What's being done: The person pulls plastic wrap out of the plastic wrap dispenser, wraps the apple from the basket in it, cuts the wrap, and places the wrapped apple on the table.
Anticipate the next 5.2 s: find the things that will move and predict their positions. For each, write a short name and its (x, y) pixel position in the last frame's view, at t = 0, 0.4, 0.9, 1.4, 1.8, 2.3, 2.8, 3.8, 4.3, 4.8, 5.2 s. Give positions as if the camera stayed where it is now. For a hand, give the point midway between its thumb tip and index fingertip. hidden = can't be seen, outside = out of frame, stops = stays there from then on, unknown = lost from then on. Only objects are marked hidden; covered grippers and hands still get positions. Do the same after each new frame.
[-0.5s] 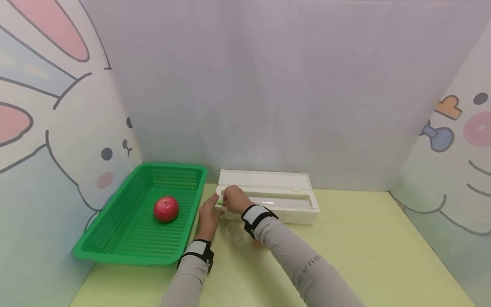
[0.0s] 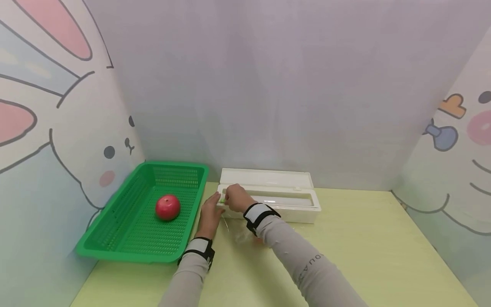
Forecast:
green sliding cutter: (222, 201) (222, 201) (224, 201) (229, 201) (232, 202) (236, 202) (241, 202) (263, 203) (266, 203) (269, 203) (273, 204)
right hand: (230, 202) (230, 202) (232, 203) (236, 204) (239, 204) (243, 204) (248, 204) (269, 205) (272, 205) (275, 205) (279, 205)

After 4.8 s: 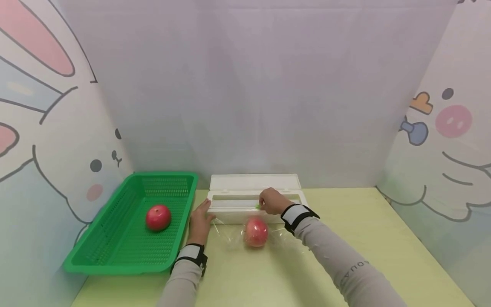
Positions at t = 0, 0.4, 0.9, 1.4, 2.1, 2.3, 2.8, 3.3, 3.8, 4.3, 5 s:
green sliding cutter: (259, 206) (263, 206) (275, 206) (282, 206) (293, 206) (300, 206) (304, 206) stops
right hand: (264, 208) (268, 208) (279, 207) (286, 207) (297, 207) (304, 207) (309, 207) (303, 201) (254, 235) (253, 226) (259, 242)

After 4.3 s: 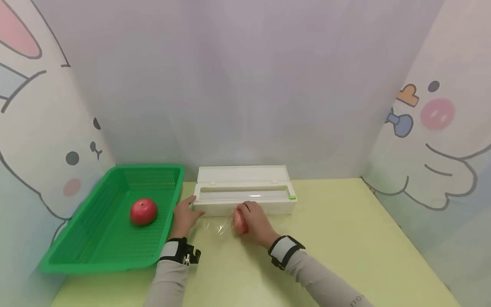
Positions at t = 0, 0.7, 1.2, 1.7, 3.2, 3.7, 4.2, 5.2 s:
pinkish red apple: (242, 223) (245, 234) (247, 245) (248, 242) (242, 240) (239, 213) (244, 207) (244, 210)
clear plastic wrap sheet: (238, 226) (242, 231) (249, 244) (249, 241) (242, 237) (239, 213) (246, 207) (246, 210)
left hand: (202, 203) (240, 229) (252, 243) (250, 241) (245, 239) (242, 214) (249, 208) (249, 211)
right hand: (242, 219) (247, 234) (245, 243) (256, 238) (249, 227) (260, 199) (262, 192) (255, 195)

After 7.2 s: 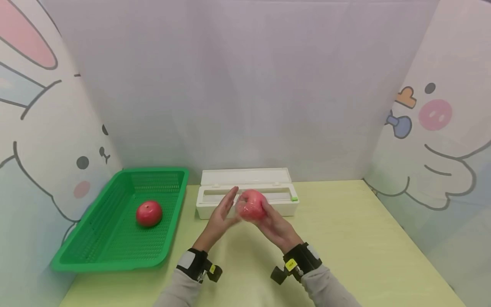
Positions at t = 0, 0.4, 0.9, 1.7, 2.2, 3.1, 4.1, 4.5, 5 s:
pinkish red apple: (252, 206) (247, 222) (247, 221) (251, 220) (251, 217) (328, 208) stops
clear plastic wrap sheet: (249, 206) (245, 222) (248, 221) (249, 220) (251, 217) (326, 207) (328, 211) stops
left hand: (244, 198) (255, 224) (254, 222) (253, 222) (253, 218) (223, 218) (221, 220) (225, 214) (236, 197)
right hand: (257, 196) (255, 209) (251, 216) (257, 212) (255, 214) (331, 205) (332, 209) (332, 194) (282, 192)

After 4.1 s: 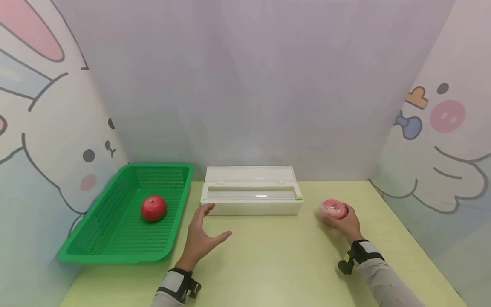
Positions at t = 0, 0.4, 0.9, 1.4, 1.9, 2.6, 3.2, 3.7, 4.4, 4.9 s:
left hand: (226, 217) (229, 211) (240, 194) (236, 198) (235, 193) (230, 194) (227, 190) (221, 192) (226, 190) (222, 189)
right hand: (337, 209) (337, 194) (287, 191) (286, 195) (286, 193) (283, 192) (285, 192) (290, 188) stops

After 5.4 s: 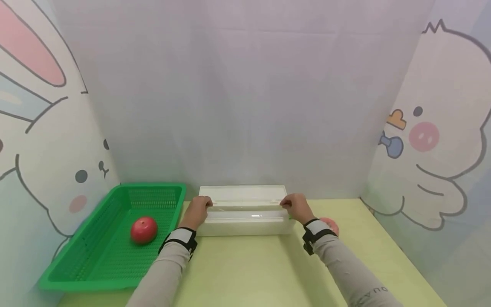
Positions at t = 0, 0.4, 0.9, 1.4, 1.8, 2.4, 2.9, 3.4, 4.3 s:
left hand: (214, 206) (212, 205) (209, 206) (209, 205) (208, 203) (206, 200) (204, 197) (203, 194) (200, 192)
right hand: (284, 205) (286, 203) (287, 202) (288, 202) (288, 201) (291, 198) (293, 196) (295, 191) (301, 191)

